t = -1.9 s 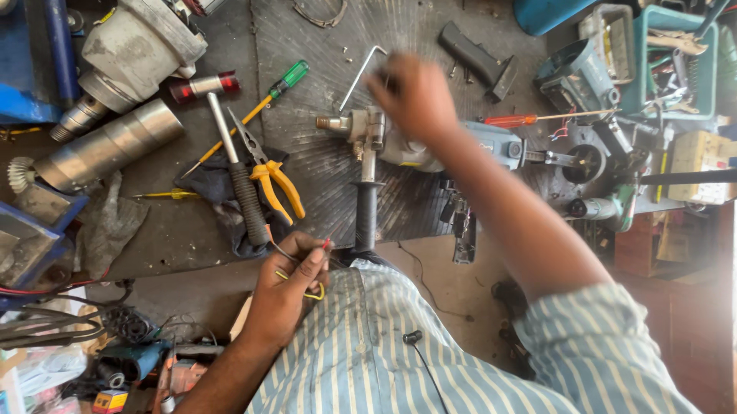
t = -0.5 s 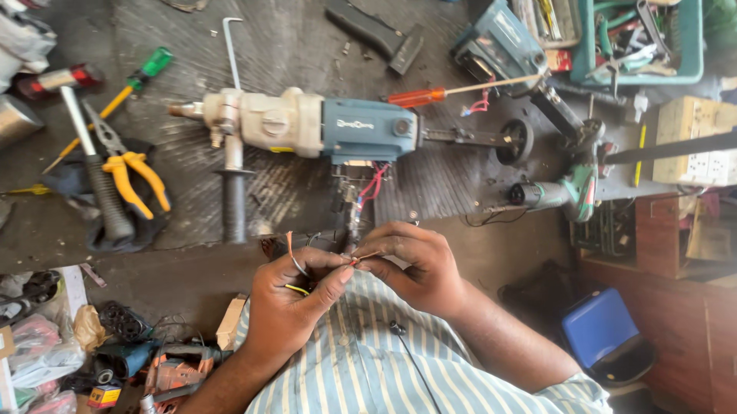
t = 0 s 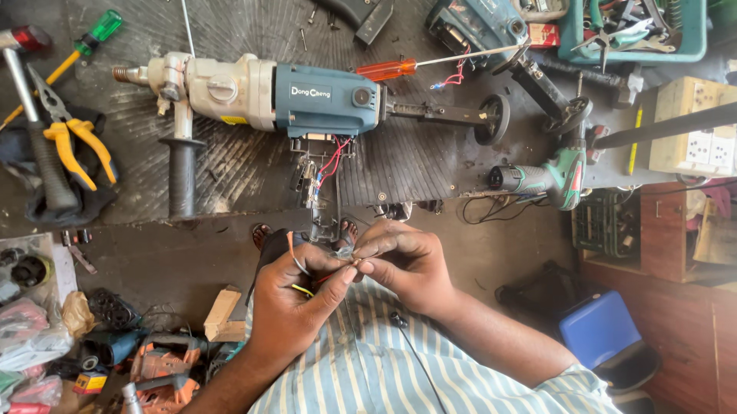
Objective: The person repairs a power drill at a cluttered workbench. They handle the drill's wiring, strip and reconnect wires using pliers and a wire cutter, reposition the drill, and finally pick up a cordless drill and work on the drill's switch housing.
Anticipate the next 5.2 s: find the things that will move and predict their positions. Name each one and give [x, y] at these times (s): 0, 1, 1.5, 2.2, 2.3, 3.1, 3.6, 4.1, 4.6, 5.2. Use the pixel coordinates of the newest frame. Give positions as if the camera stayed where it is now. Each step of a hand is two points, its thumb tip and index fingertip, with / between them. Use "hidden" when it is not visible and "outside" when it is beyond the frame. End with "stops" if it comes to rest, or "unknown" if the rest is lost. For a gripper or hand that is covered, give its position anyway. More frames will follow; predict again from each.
power cord end with red, black and yellow-green wires: [316, 274] [373, 280] [372, 271] [378, 288] [382, 289] [367, 296] [371, 283] [360, 266] stops
small terminal screw: [356, 262] [375, 275] [376, 286] [387, 292] [390, 294] [379, 295] hidden hidden hidden hidden
left hand: [348, 275]/[342, 273] [371, 291]/[370, 274] [369, 296]/[365, 289] [377, 309]/[379, 291] [380, 309]/[380, 293] [373, 301]/[373, 285] [369, 293]/[368, 277] [362, 277]/[359, 263] [363, 286]/[361, 258] [355, 290]/[355, 280]
right hand: [363, 267]/[360, 258] [388, 275]/[376, 275] [375, 287]/[384, 276] [388, 298]/[397, 283] [387, 300]/[397, 287] [385, 302]/[385, 290] [377, 277]/[377, 280] [383, 283]/[380, 266] [379, 272]/[385, 284] [380, 275]/[390, 271]

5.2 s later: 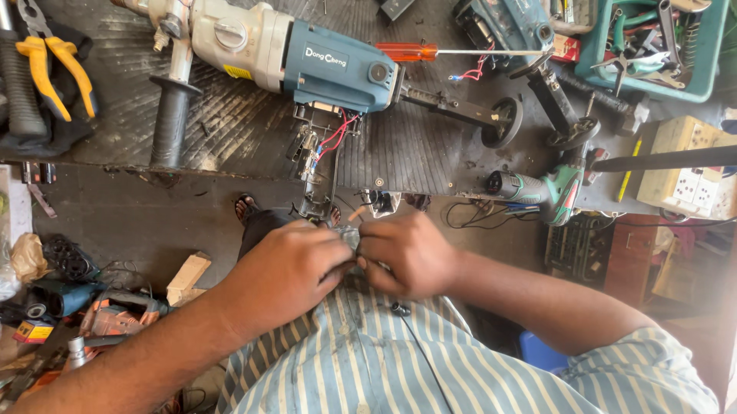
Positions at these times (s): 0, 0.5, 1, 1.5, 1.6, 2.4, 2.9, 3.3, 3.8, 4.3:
power cord end with red, black and yellow-green wires: [354, 251] [293, 234] [214, 218] [180, 209] [175, 214] [93, 225] [90, 211] [91, 214] [88, 228] [126, 246]
small terminal screw: hidden [292, 224] [206, 202] hidden hidden hidden hidden hidden hidden hidden
left hand: [340, 274]/[342, 263] [289, 233]/[287, 224] [200, 216]/[203, 213] [180, 200]/[189, 191] [170, 198]/[179, 193] [108, 186]/[120, 171] [109, 170]/[123, 158] [113, 175]/[124, 162] [109, 184]/[121, 173] [172, 217]/[178, 206]
right hand: [368, 262]/[378, 259] [325, 254]/[329, 223] [231, 224]/[230, 219] [189, 213]/[195, 206] [172, 220]/[188, 206] outside outside outside outside [190, 213]/[197, 208]

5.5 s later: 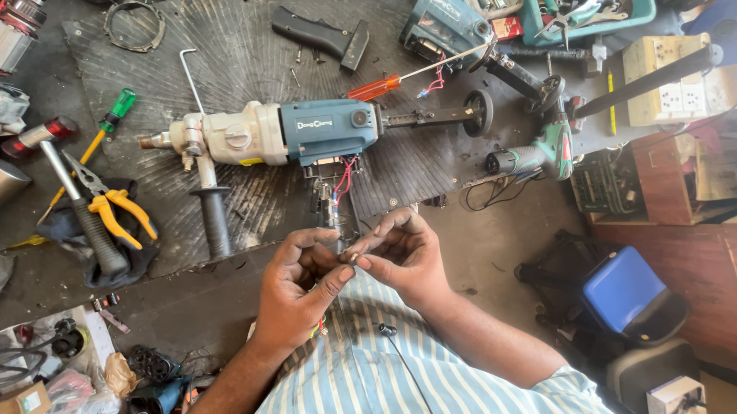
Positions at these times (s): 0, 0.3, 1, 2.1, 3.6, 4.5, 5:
power cord end with red, black and yellow-green wires: [328, 299] [365, 300] [391, 303] [411, 291] [401, 300] [391, 299] [376, 291]
small terminal screw: [354, 258] [382, 266] hidden [412, 268] [411, 272] [397, 276] [381, 269]
left hand: [349, 273]/[334, 236] [379, 278]/[363, 244] [408, 293]/[426, 272] [407, 276]/[403, 270] [405, 286]/[401, 276] [392, 283]/[387, 272] [373, 282]/[372, 265]
right hand: [364, 260]/[382, 235] [395, 270]/[409, 240] [419, 284]/[423, 243] [418, 272]/[453, 236] [413, 276]/[423, 266] [403, 279]/[400, 270] [390, 277]/[389, 273]

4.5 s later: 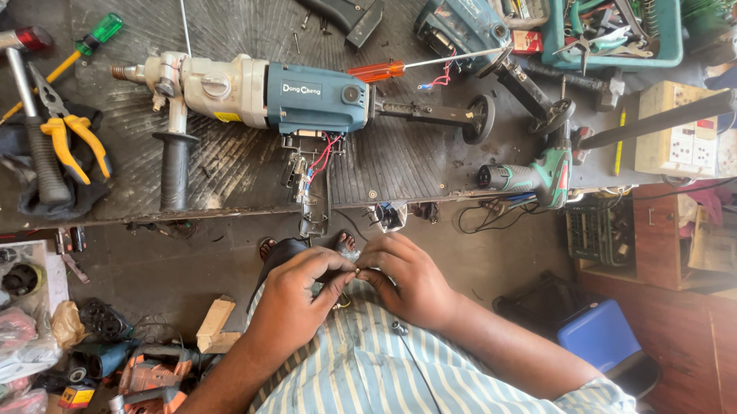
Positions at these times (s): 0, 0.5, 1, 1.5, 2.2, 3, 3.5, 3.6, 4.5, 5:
power cord end with red, black and yellow-green wires: [344, 294] [331, 283] [278, 275] [268, 283] [249, 310] [243, 313] [239, 296] [244, 288] [305, 259] [277, 221]
small terminal screw: [357, 271] [342, 261] hidden hidden [287, 285] [287, 288] hidden hidden hidden hidden
left hand: [350, 277]/[347, 265] [330, 272]/[332, 253] [286, 250]/[286, 242] [259, 264]/[270, 249] [276, 285]/[279, 274] [280, 288]/[283, 282] [281, 260]/[279, 259] [282, 257]/[281, 252] [324, 246]/[320, 230] [282, 193]/[271, 183]
right hand: [363, 276]/[361, 265] [351, 271]/[351, 268] [310, 257]/[299, 236] [290, 263]/[291, 262] [291, 299]/[295, 289] [292, 297]/[293, 282] [293, 268]/[294, 254] [297, 266]/[294, 246] [351, 232]/[349, 247] [326, 203]/[315, 210]

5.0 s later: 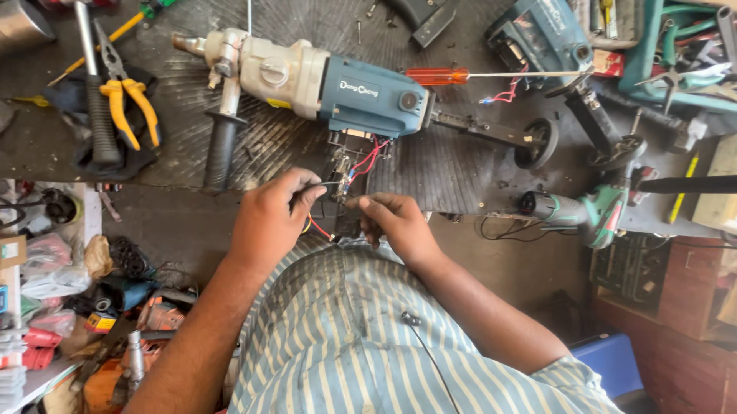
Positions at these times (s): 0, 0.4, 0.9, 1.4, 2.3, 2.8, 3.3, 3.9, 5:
power cord end with red, black and yellow-green wires: [313, 219] [302, 205] [272, 212] [303, 215] [309, 237] [316, 221] [312, 231] [307, 244] [308, 246]
drill trigger switch with red leads: [339, 173] [341, 178] [358, 179] [354, 180] [352, 186] [350, 190] [351, 190] [348, 186] [349, 183]
left hand: [323, 192]/[314, 180] [314, 173]/[306, 168] [290, 185]/[286, 180] [326, 185]/[325, 186] [333, 209]/[335, 205] [336, 212]/[331, 205] [332, 215]/[328, 204] [340, 215]/[331, 186] [337, 212]/[337, 177]
right hand: [363, 205]/[350, 209] [327, 211]/[359, 195] [356, 197]/[375, 198] [352, 197]/[371, 202] [346, 209]/[368, 200] [345, 214]/[370, 212] [344, 223]/[361, 202] [353, 208]/[357, 200] [351, 215]/[359, 202]

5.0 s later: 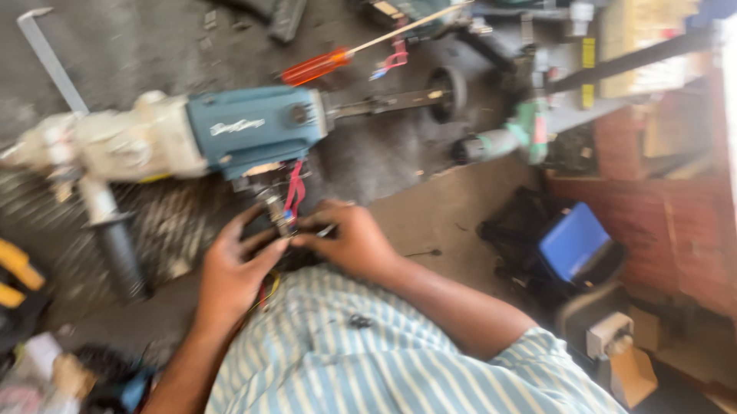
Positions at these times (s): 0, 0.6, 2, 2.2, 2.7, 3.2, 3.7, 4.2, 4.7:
power cord end with red, black and yellow-green wires: [269, 290] [264, 282] [257, 269] [258, 269] [259, 270] [259, 271] [265, 270] [263, 266] [255, 269]
drill trigger switch with red leads: [278, 214] [277, 215] [268, 199] [269, 200] [265, 201] [266, 203] [269, 202] [267, 201] [260, 202]
green cordless drill: [512, 138] [512, 137] [405, 296] [403, 296] [400, 294] [396, 296] [396, 293] [415, 290] [392, 192]
left hand: [281, 244]/[265, 206] [278, 240]/[267, 200] [272, 229]/[250, 185] [271, 228]/[250, 185] [273, 229]/[250, 186] [272, 230]/[250, 190] [268, 231]/[249, 190] [260, 234]/[244, 195] [240, 246]/[248, 231]
right hand: [296, 243]/[298, 224] [508, 136]/[505, 147] [404, 302]/[411, 285] [402, 303]/[406, 284] [396, 303]/[397, 285] [400, 301]/[385, 260] [397, 300]/[381, 261] [406, 283]/[409, 253] [408, 226]/[418, 162]

